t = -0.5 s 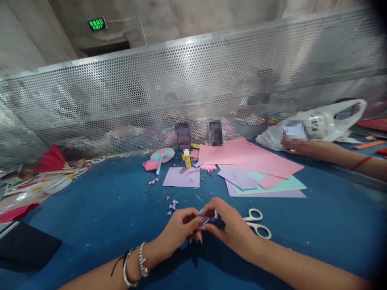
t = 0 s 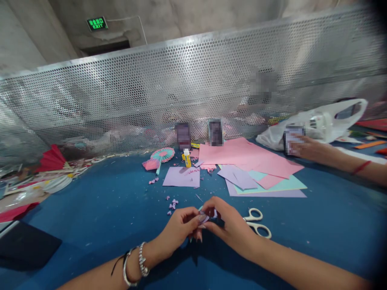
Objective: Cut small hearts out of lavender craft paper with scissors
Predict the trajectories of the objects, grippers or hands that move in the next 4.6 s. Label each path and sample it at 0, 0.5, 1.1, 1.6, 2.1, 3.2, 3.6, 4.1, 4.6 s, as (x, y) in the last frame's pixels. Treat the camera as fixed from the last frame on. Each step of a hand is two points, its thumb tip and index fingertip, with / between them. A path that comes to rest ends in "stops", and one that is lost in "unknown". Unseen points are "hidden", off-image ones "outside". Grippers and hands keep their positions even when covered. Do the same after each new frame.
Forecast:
left hand: (205, 214)/(202, 226) (205, 214)/(204, 224) (205, 216)/(205, 228) (201, 213)/(209, 229) (197, 208)/(207, 230) (198, 210)/(209, 224) (201, 213)/(207, 223) stops
right hand: (206, 222)/(203, 213) (203, 223)/(198, 212) (201, 221)/(201, 217) (203, 216)/(203, 217) (203, 215)/(204, 214) (203, 213)/(208, 213) (203, 214)/(208, 216) (203, 217)/(207, 217) (204, 211)/(215, 226)

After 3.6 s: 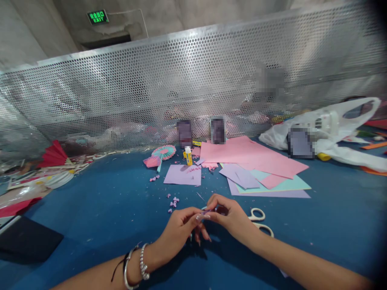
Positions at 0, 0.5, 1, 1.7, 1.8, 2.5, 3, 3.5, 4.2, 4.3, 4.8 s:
small folded lavender paper: (203, 213) (204, 214) (205, 216) (205, 218) (205, 218) (204, 220) (205, 220) (202, 223) stops
left hand: (203, 212)/(208, 222) (202, 211)/(205, 226) (202, 212)/(206, 227) (204, 216)/(206, 230) (204, 216)/(207, 229) (203, 216)/(205, 228) (203, 216)/(205, 228) (201, 215)/(200, 228) (204, 215)/(200, 234) (204, 216)/(199, 234) (200, 214)/(198, 231)
right hand: (204, 214)/(210, 215) (204, 216)/(209, 216) (206, 210)/(217, 225) (204, 215)/(214, 231) (205, 214)/(215, 229) (204, 218)/(213, 231) (205, 215)/(214, 231) (204, 232)/(206, 225) (210, 223)/(206, 230) (210, 224)/(206, 231) (206, 227)/(205, 231)

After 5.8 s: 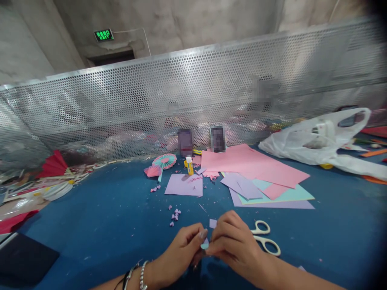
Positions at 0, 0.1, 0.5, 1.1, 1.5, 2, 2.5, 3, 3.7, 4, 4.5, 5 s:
small folded lavender paper: (205, 243) (205, 244) (204, 246) (205, 245) (206, 238) (207, 237) (207, 229) (208, 232) (206, 236) (206, 239) (206, 241) (209, 243)
left hand: (207, 230)/(201, 247) (207, 231)/(201, 247) (205, 231)/(205, 251) (207, 231)/(205, 247) (206, 227)/(203, 243) (205, 230)/(205, 242) (209, 232)/(206, 241) (208, 236)/(208, 244) (205, 229)/(202, 246) (205, 230)/(202, 246) (206, 232)/(206, 251) (210, 235)/(206, 254)
right hand: (211, 247)/(209, 252) (211, 247)/(209, 252) (211, 252)/(209, 256) (211, 252)/(207, 251) (209, 242)/(210, 244) (212, 240)/(212, 244) (209, 233)/(210, 229) (208, 234)/(212, 233) (207, 239)/(213, 239) (205, 248)/(214, 254) (208, 245)/(210, 261) (208, 248)/(214, 269)

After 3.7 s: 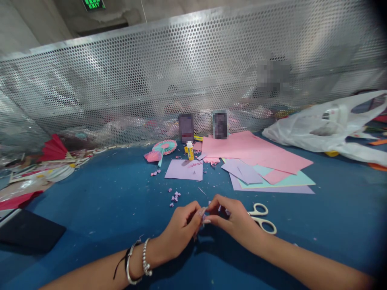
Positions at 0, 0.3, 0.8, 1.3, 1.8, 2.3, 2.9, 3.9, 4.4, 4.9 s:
small folded lavender paper: (204, 216) (204, 218) (205, 220) (207, 222) (208, 222) (202, 212) (199, 206) (197, 207) (200, 202) (198, 204)
white-handled scissors: (256, 216) (256, 216) (256, 216) (256, 216) (256, 216) (240, 215) (253, 218) (221, 223) (225, 219) (223, 224)
left hand: (204, 209)/(200, 224) (203, 211)/(200, 225) (205, 212)/(204, 229) (209, 215)/(204, 231) (210, 218)/(206, 235) (202, 204)/(198, 221) (197, 200)/(194, 215) (195, 199)/(194, 212) (202, 207)/(204, 197) (200, 202)/(203, 205)
right hand: (206, 218)/(211, 218) (204, 226)/(211, 231) (206, 224)/(208, 237) (206, 226)/(211, 244) (209, 226)/(214, 251) (231, 211)/(223, 213) (274, 213)/(255, 210) (225, 242)/(227, 241) (230, 237)/(230, 237) (228, 244)/(223, 243)

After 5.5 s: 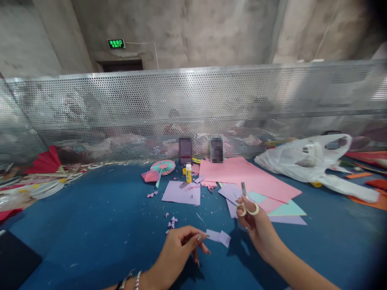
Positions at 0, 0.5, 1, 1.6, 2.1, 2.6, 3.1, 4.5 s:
small folded lavender paper: (204, 237) (205, 240) (202, 238) (204, 233) (197, 221) (199, 225) (203, 240) (210, 259)
white-handled scissors: (246, 202) (245, 203) (242, 203) (240, 204) (221, 244) (221, 247) (227, 260) (231, 276)
left hand: (204, 232)/(207, 241) (205, 233)/(205, 245) (204, 232)/(203, 245) (203, 228)/(206, 238) (194, 217)/(202, 236) (198, 223)/(206, 224) (207, 243)/(209, 241) (217, 268)/(217, 265)
right hand: (242, 198)/(238, 203) (244, 199)/(242, 203) (242, 199)/(240, 206) (240, 199)/(238, 206) (220, 264)/(225, 264) (222, 268)/(229, 267) outside/(235, 282) outside

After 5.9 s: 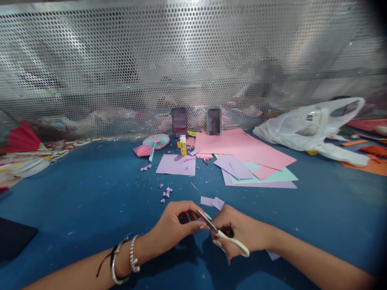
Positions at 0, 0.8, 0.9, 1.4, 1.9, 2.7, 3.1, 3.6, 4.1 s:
small folded lavender paper: (202, 219) (203, 220) (203, 220) (203, 220) (203, 220) (202, 223) (204, 225) stops
left hand: (208, 226)/(206, 221) (208, 226)/(204, 224) (208, 226)/(205, 224) (209, 227)/(209, 225) (209, 227)/(207, 222) (209, 232)/(209, 227) (209, 233)/(209, 228) stops
right hand: (221, 249)/(227, 249) (221, 247)/(230, 250) (220, 247)/(231, 251) (217, 251)/(230, 252) (214, 247)/(230, 252) (225, 250)/(231, 253) (227, 251)/(234, 256) (229, 252)/(233, 256) (223, 251)/(234, 258)

